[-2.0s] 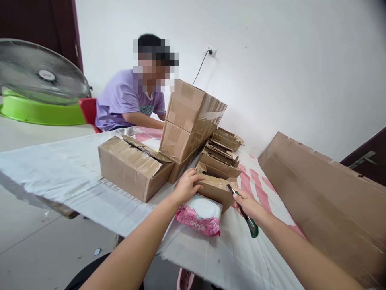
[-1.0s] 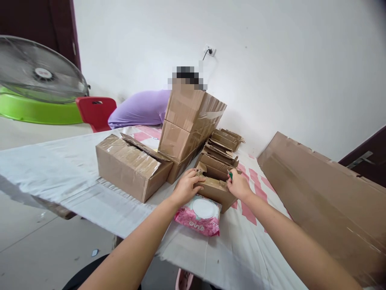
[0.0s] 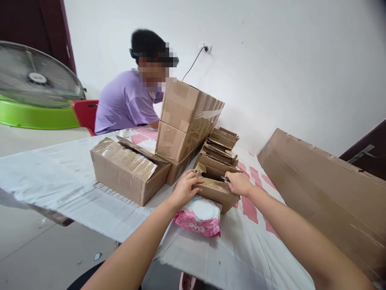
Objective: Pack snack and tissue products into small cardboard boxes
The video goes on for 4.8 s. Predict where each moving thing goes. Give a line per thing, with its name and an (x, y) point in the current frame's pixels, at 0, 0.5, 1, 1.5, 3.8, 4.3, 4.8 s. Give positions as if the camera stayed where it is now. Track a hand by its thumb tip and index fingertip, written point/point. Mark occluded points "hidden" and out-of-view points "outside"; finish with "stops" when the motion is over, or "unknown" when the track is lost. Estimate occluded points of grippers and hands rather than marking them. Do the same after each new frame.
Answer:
green utility knife: (227, 180) (227, 177) (234, 167) (326, 261) hidden (327, 285) (327, 285)
pink wet wipes pack: (199, 217) (199, 217) (199, 217) (199, 217) (200, 218) (209, 199) (205, 203)
small cardboard box with shiny taped flap: (217, 185) (217, 186) (217, 186) (218, 184) (209, 177) stops
left hand: (199, 187)/(204, 182) (200, 188)/(204, 182) (200, 188)/(205, 183) (205, 186)/(206, 174) (194, 198)/(185, 202) unknown
right hand: (227, 182)/(226, 179) (225, 180)/(227, 178) (232, 171)/(233, 169) (318, 259)/(311, 255) (219, 214)/(215, 206) (208, 208)/(222, 194) (200, 217)/(212, 199)

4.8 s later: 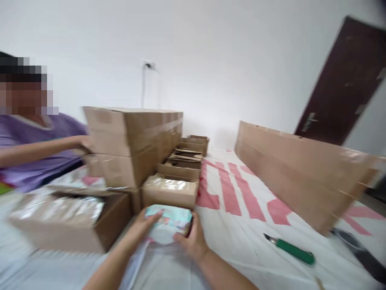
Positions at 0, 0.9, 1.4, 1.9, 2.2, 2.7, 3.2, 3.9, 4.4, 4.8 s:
green utility knife: (291, 250) hidden hidden hidden hidden (285, 255) (276, 243) (187, 241) (226, 230) (260, 226)
pink wet wipes pack: (167, 223) (136, 236) stops
small taped cardboard box: (72, 219) (53, 235) (66, 232) outside (186, 268) (197, 265) (197, 264) (197, 271) (197, 264) (199, 266)
left hand: (162, 212)/(160, 210) outside outside outside (63, 223)/(64, 221) (171, 271)/(176, 247) (163, 272)/(169, 243) (162, 276)/(171, 239) (161, 273)/(171, 238) (162, 258)/(159, 237)
right hand: (171, 240)/(185, 213) (61, 251)/(82, 200) (41, 260)/(52, 207) outside/(35, 212) outside/(181, 239) (260, 231)/(257, 222) (280, 241)/(269, 232) (189, 242)/(186, 240) (215, 234)/(217, 233) (261, 223)/(261, 227)

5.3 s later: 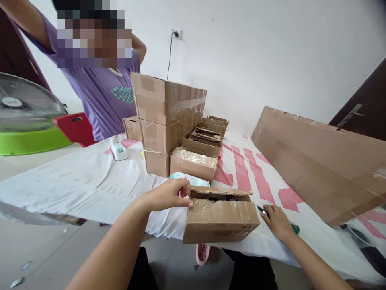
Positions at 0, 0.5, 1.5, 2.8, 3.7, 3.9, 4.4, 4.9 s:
left hand: (195, 204)/(186, 198) (195, 205)/(198, 187) (196, 205)/(198, 198) (194, 200)/(198, 205) (217, 218)/(215, 221) (216, 220)/(204, 216) (213, 224)/(207, 210) (199, 232)/(196, 196)
right hand: (262, 212)/(263, 208) (239, 199)/(234, 198) (253, 200)/(252, 205) (234, 205)/(229, 201) (232, 253)/(227, 245) (236, 246)/(229, 241) (232, 227)/(238, 221) (238, 214)/(231, 198)

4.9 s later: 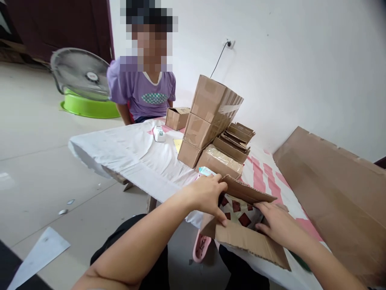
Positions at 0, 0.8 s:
left hand: (228, 225)/(224, 193) (226, 228)/(231, 186)
right hand: (258, 224)/(252, 206) (260, 211)/(259, 214)

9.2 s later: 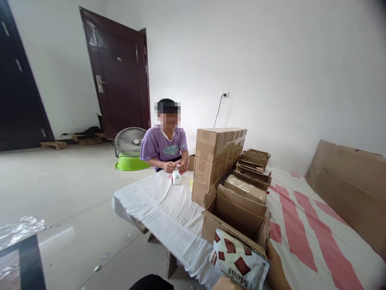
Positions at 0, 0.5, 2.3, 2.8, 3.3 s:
left hand: outside outside outside (194, 209)/(197, 205) (211, 206)/(210, 204)

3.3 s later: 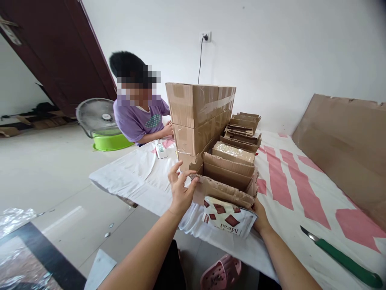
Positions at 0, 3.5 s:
left hand: (196, 177)/(195, 174) (212, 189)/(216, 180)

